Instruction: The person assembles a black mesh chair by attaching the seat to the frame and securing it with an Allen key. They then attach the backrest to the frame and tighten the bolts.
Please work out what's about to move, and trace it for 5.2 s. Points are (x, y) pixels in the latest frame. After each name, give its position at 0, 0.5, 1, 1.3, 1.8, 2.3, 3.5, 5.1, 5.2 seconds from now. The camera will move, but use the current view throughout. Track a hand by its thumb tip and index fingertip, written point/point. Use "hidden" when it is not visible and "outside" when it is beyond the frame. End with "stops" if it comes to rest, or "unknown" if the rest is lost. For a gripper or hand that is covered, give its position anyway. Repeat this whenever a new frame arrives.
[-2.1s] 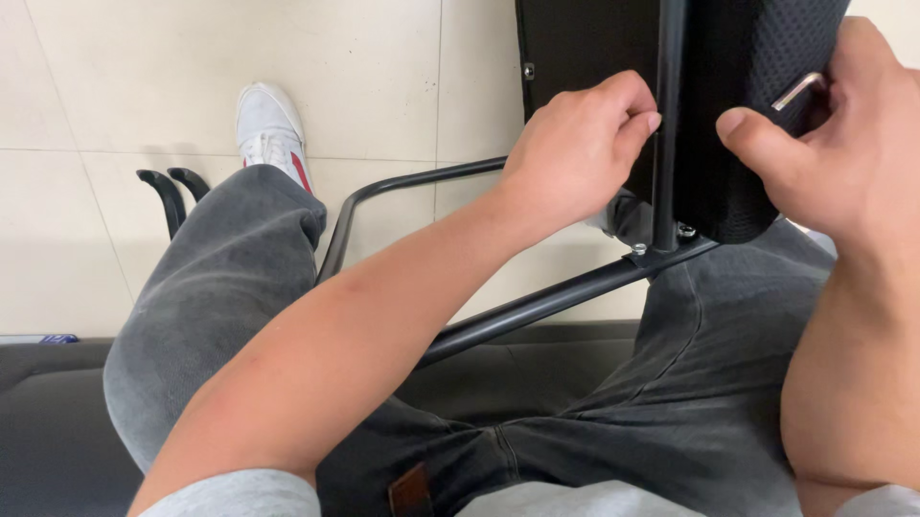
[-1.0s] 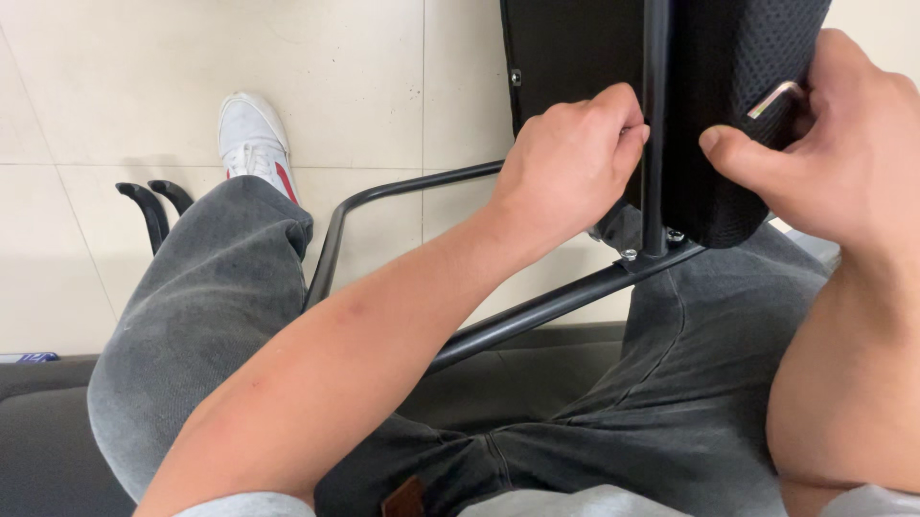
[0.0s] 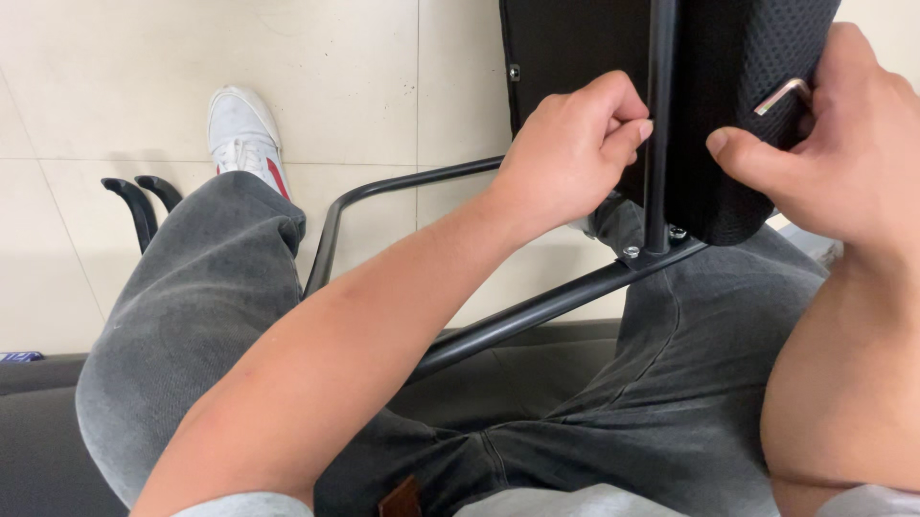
black mesh chair with metal frame: (684, 101) (680, 99) (676, 96) (662, 91) (658, 8) (591, 107) (720, 113) hidden (600, 165)
Allen key: (783, 92) (776, 92) (769, 88) (772, 84) outside hidden hidden hidden hidden
silver bolt: hidden hidden hidden (634, 127) (484, 274) hidden outside (393, 495) (436, 444)
left hand: (646, 124)/(633, 126) (641, 120)/(625, 120) (646, 112)/(628, 114) (623, 120)/(607, 123) (462, 300)/(479, 311) (491, 312)/(494, 340) (563, 23)/(482, 70) (421, 511)/(419, 498) (454, 470)/(451, 464)
right hand: (720, 138)/(815, 108) (714, 137)/(810, 101) (710, 137)/(809, 93) (680, 131)/(797, 91) outside unknown

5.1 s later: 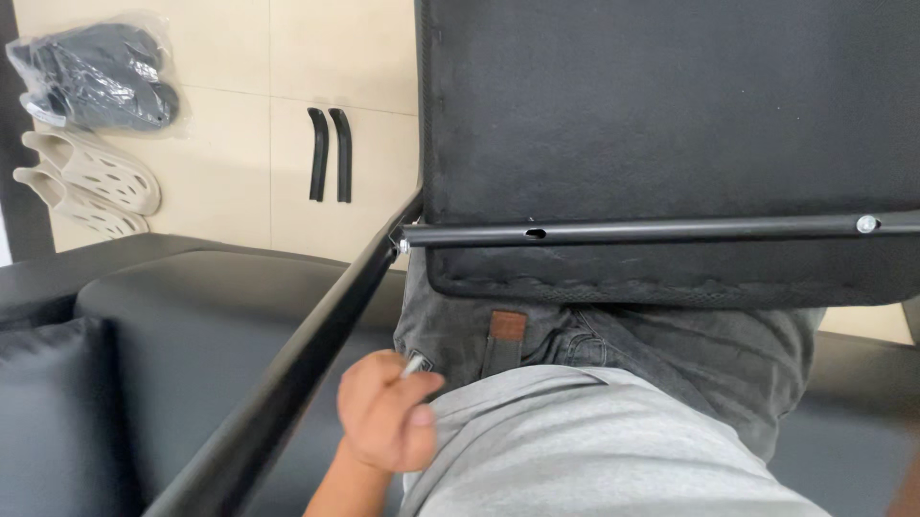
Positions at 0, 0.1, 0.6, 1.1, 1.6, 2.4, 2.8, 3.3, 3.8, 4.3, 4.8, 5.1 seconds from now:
black mesh chair with metal frame: hidden (662, 150) (672, 179) (613, 218) (610, 225) (681, 149) (681, 149) (659, 153) (653, 145) (650, 147) (662, 149) (683, 141)
Allen key: hidden hidden (644, 253) (434, 134) (438, 147) (699, 228) (700, 238) (656, 277) (654, 284) (638, 279) (633, 277) (618, 267)
silver bolt: (413, 366) (458, 351) (413, 212) (404, 221) (411, 224) (565, 250) (568, 266) (566, 263) (570, 260) (573, 257) (576, 254) (579, 241)
left hand: (431, 387)/(431, 374) (469, 376)/(466, 369) (463, 275)/(427, 220) (432, 229)/(419, 252) (427, 232)/(416, 252) (569, 283)/(550, 263) (573, 271)/(573, 259) (565, 270)/(563, 263) (582, 269)/(578, 252) (578, 270)/(579, 246) (572, 262)/(567, 247) (563, 259)/(555, 231)

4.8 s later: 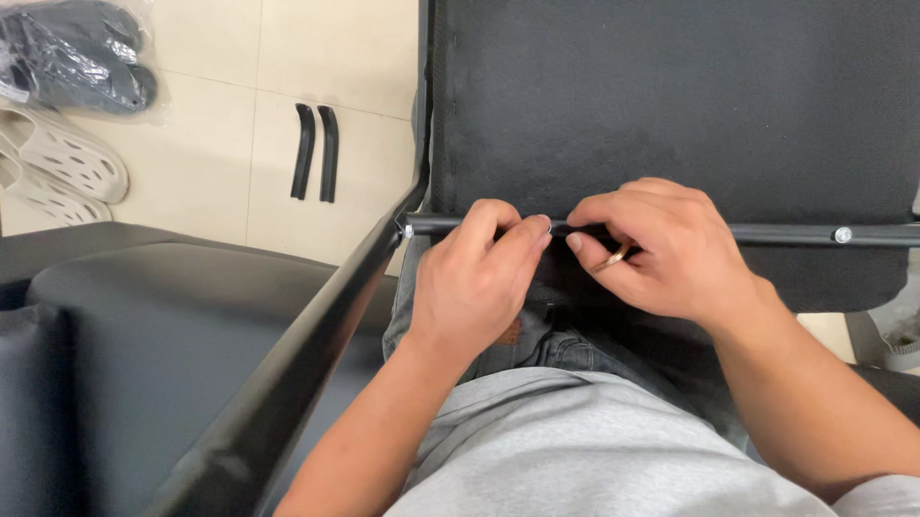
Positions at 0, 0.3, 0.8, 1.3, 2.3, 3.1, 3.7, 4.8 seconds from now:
black mesh chair with metal frame: (673, 129) (705, 127) (692, 128) (671, 115) (665, 126) (667, 142) (662, 163) (690, 171)
Allen key: (614, 258) (598, 247) (586, 235) (590, 172) (563, 197) (566, 193) (576, 192) hidden
silver bolt: (551, 230) (556, 213) (557, 204) (549, 199) (549, 197) (551, 194) (557, 195) hidden
left hand: (545, 238)/(541, 220) (535, 234)/(527, 204) (537, 222)/(531, 192) (537, 223)/(522, 188) (549, 207)/(538, 194) (551, 200)/(542, 188) (549, 207)/(551, 186) (478, 224)/(452, 208)
right hand: (573, 236)/(579, 220) (567, 231)/(564, 208) (561, 219)/(556, 188) (602, 209)/(590, 160) (582, 200)/(577, 185) (577, 200)/(580, 184) (563, 202)/(590, 187) (496, 286)/(488, 261)

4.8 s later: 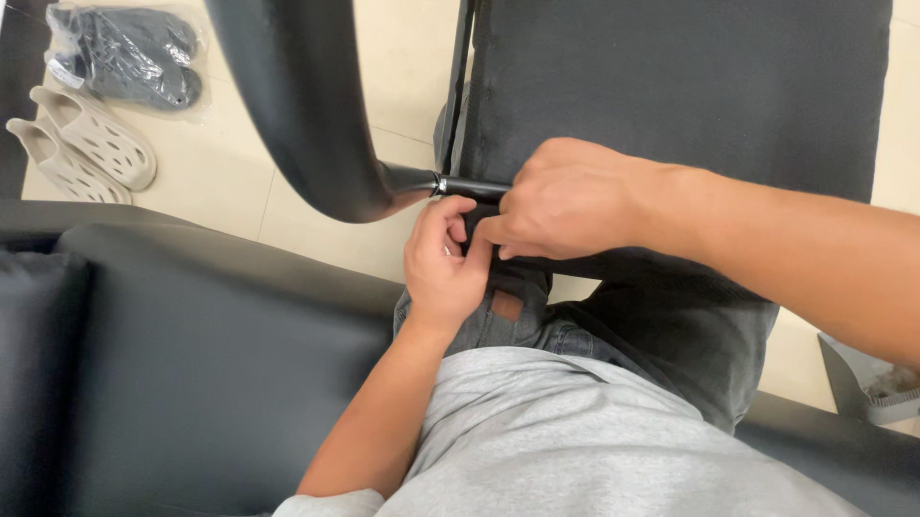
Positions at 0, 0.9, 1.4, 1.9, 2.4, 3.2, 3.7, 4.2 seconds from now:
black mesh chair with metal frame: (673, 112) (660, 104) (653, 146) (649, 150) (636, 112) (635, 155) (634, 157) (625, 159)
Allen key: hidden hidden (484, 173) (487, 179) (515, 197) (557, 225) (551, 242) (553, 240)
silver bolt: hidden hidden hidden hidden (533, 187) (528, 216) stops
left hand: (487, 225)/(469, 205) (476, 225)/(460, 199) (478, 222)/(454, 191) (478, 219)/(456, 193) (469, 217)/(449, 193) (503, 236)/(493, 198) (502, 237)/(491, 197) (498, 237)/(486, 199)
right hand: (509, 260)/(501, 242) (495, 215)/(476, 195) (483, 189)/(483, 176) (521, 205)/(506, 183) (589, 213)/(573, 211) (531, 233)/(531, 211) (540, 237)/(522, 215) (531, 232)/(526, 212)

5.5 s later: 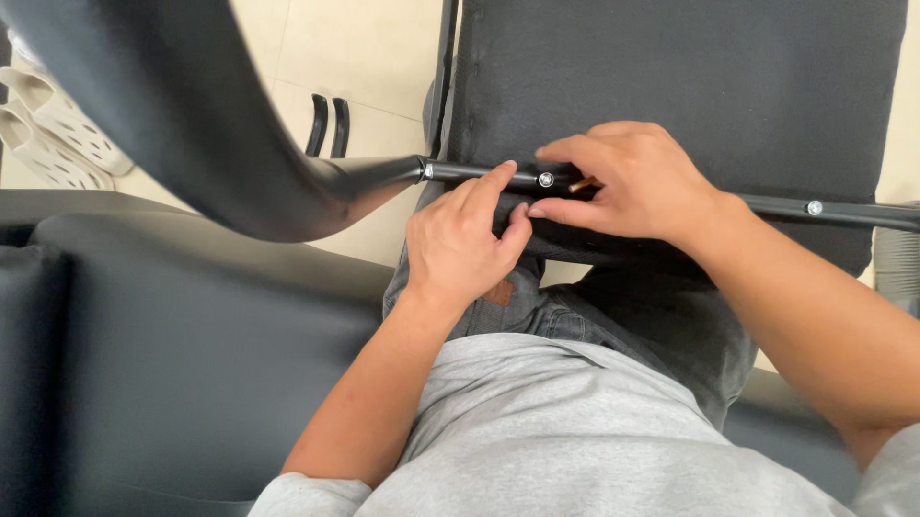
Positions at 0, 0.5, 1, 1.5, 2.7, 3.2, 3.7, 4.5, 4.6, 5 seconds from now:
black mesh chair with metal frame: (668, 103) (669, 101) (674, 103) (677, 87) (666, 85) (659, 90) (648, 101) (662, 101) (671, 97) (674, 101)
Allen key: (581, 185) (569, 178) (566, 196) (598, 132) (562, 158) (554, 169) (549, 174) (547, 175) (550, 182) (560, 212)
silver bolt: (546, 180) (550, 174) (550, 174) (550, 174) (543, 168) (537, 170) (534, 172) (535, 165) (539, 160) (538, 171)
left hand: (521, 204)/(510, 163) (516, 203)/(510, 160) (514, 186)/(513, 157) (516, 186)/(510, 149) (539, 188)/(526, 158) (536, 179)/(529, 160) (533, 176)/(527, 169) (507, 178)/(510, 151) (516, 186)/(513, 165) (588, 239)/(544, 231)
right hand: (541, 201)/(551, 163) (532, 199)/(557, 169) (538, 197)/(560, 180) (594, 150)/(594, 124) (574, 163)/(571, 151) (565, 175)/(559, 163) (559, 178)/(552, 165) (545, 185)/(555, 168) (543, 177)/(548, 166) (568, 208)/(542, 185)

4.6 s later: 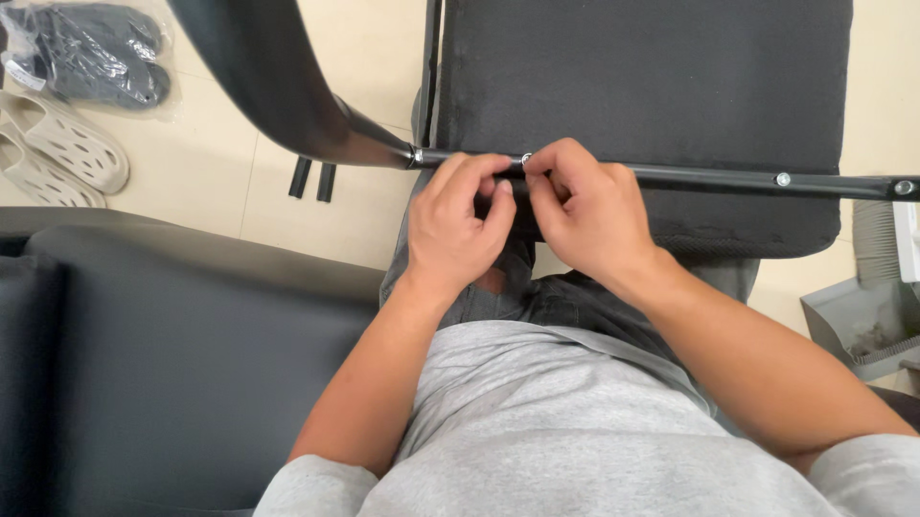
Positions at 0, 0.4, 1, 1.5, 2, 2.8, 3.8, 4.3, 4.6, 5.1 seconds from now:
black mesh chair with metal frame: (643, 98) (644, 104) (665, 107) (662, 90) (652, 119) (654, 113) (660, 114) (679, 110) (658, 119) (659, 118)
Allen key: (537, 179) (548, 206) (487, 203) (558, 149) (552, 203) (542, 172) (550, 216) (570, 168) (564, 184) (633, 155)
silver bolt: (526, 158) (526, 168) (534, 179) (541, 187) (535, 194) (534, 193) (544, 179) (556, 186) (545, 189) (545, 192)
left hand: (506, 183)/(503, 162) (576, 231)/(534, 227) (483, 213)/(473, 215) (531, 202)/(517, 175) (531, 186)/(533, 180) (481, 251)/(477, 236) (498, 208)/(495, 189) (544, 216)/(528, 196) (557, 199)/(538, 188) (545, 192)/(547, 178)
right hand: (531, 175)/(535, 164) (555, 202)/(530, 182) (520, 217)/(537, 197) (555, 158)/(537, 143) (575, 251)/(561, 222) (532, 147)/(536, 129) (573, 238)/(556, 211) (559, 139)/(570, 138) (584, 191)/(589, 180) (652, 170)/(651, 169)

